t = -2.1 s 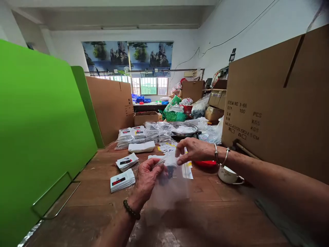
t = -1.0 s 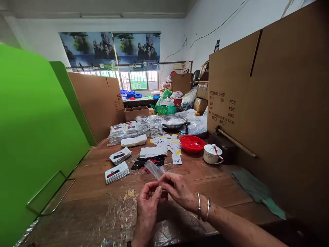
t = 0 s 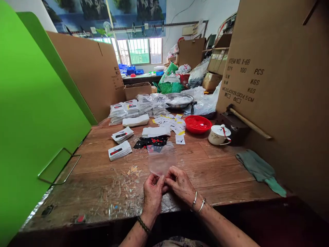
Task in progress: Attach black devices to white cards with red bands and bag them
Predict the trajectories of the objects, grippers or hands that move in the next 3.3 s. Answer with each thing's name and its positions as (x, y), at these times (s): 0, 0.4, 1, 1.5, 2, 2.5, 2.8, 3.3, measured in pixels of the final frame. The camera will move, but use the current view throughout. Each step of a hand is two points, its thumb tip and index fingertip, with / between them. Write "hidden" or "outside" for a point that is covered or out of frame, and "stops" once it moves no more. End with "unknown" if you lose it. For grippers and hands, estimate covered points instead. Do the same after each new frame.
clear plastic bag: (161, 161) (163, 159) (165, 158) (169, 162) (161, 157) (169, 147) (180, 126) (172, 148)
left hand: (167, 175)/(163, 175) (165, 175)/(162, 177) (164, 174)/(162, 177) (164, 178)/(163, 182) (154, 171)/(160, 165) (157, 151)/(162, 148) (167, 141)/(176, 137) (161, 162)/(168, 158)
right hand: (166, 179)/(169, 182) (165, 179)/(167, 181) (165, 176)/(162, 181) (171, 172)/(164, 165) (170, 161)/(164, 163) (184, 138)/(179, 137) (191, 134)/(185, 132) (187, 154)/(180, 151)

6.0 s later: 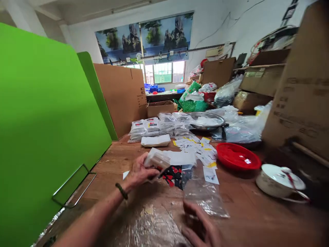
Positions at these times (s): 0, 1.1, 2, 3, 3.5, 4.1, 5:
loose stack of white packaged cards: (157, 163) outside outside outside outside outside (282, 240)
clear plastic bag: (203, 192) (203, 192) (210, 182) (220, 191) (221, 190) (223, 190) (220, 200)
left hand: (157, 172)/(156, 161) outside (202, 200)/(210, 199) (232, 220)/(232, 226) (233, 213)/(235, 218) (240, 231)/(245, 236) (259, 241)/(268, 245)
right hand: (184, 225)/(184, 197) outside/(200, 239) outside (251, 245)/(245, 234) outside/(268, 243) (255, 231)/(249, 220) (258, 220)/(254, 215)

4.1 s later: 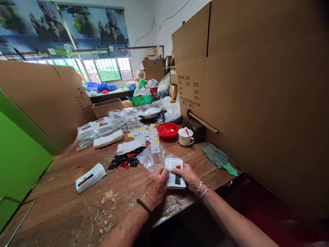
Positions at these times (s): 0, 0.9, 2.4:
loose stack of white packaged cards: (175, 173) (177, 167) (171, 165)
clear plastic bag: (155, 158) (153, 165) (159, 157)
left hand: (165, 176)/(168, 177) (172, 175)/(175, 174) (169, 185)/(174, 180)
right hand: (171, 172)/(171, 168) (173, 165)/(173, 164) (167, 164)/(171, 165)

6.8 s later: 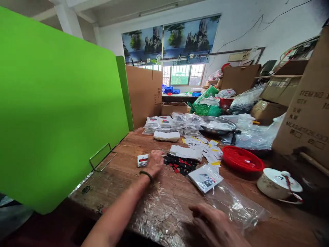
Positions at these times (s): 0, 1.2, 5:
neat stack of white packaged cards: (144, 161) (147, 162) (206, 190)
loose stack of white packaged cards: (205, 178) (205, 178) (229, 199)
left hand: (163, 158)/(166, 156) (149, 165)/(150, 160) (212, 195)/(218, 192)
right hand: (199, 221)/(191, 211) (154, 172)/(157, 162) (231, 198)/(226, 191)

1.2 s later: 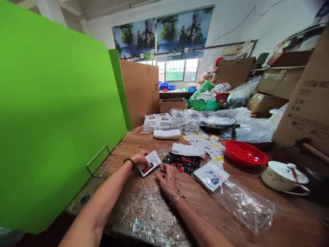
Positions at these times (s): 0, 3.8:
neat stack of white packaged cards: (150, 163) (217, 191)
loose stack of white packaged cards: (211, 176) (238, 197)
left hand: (151, 167)/(152, 161) (222, 195)/(228, 192)
right hand: (157, 174)/(160, 163) (243, 197)/(235, 190)

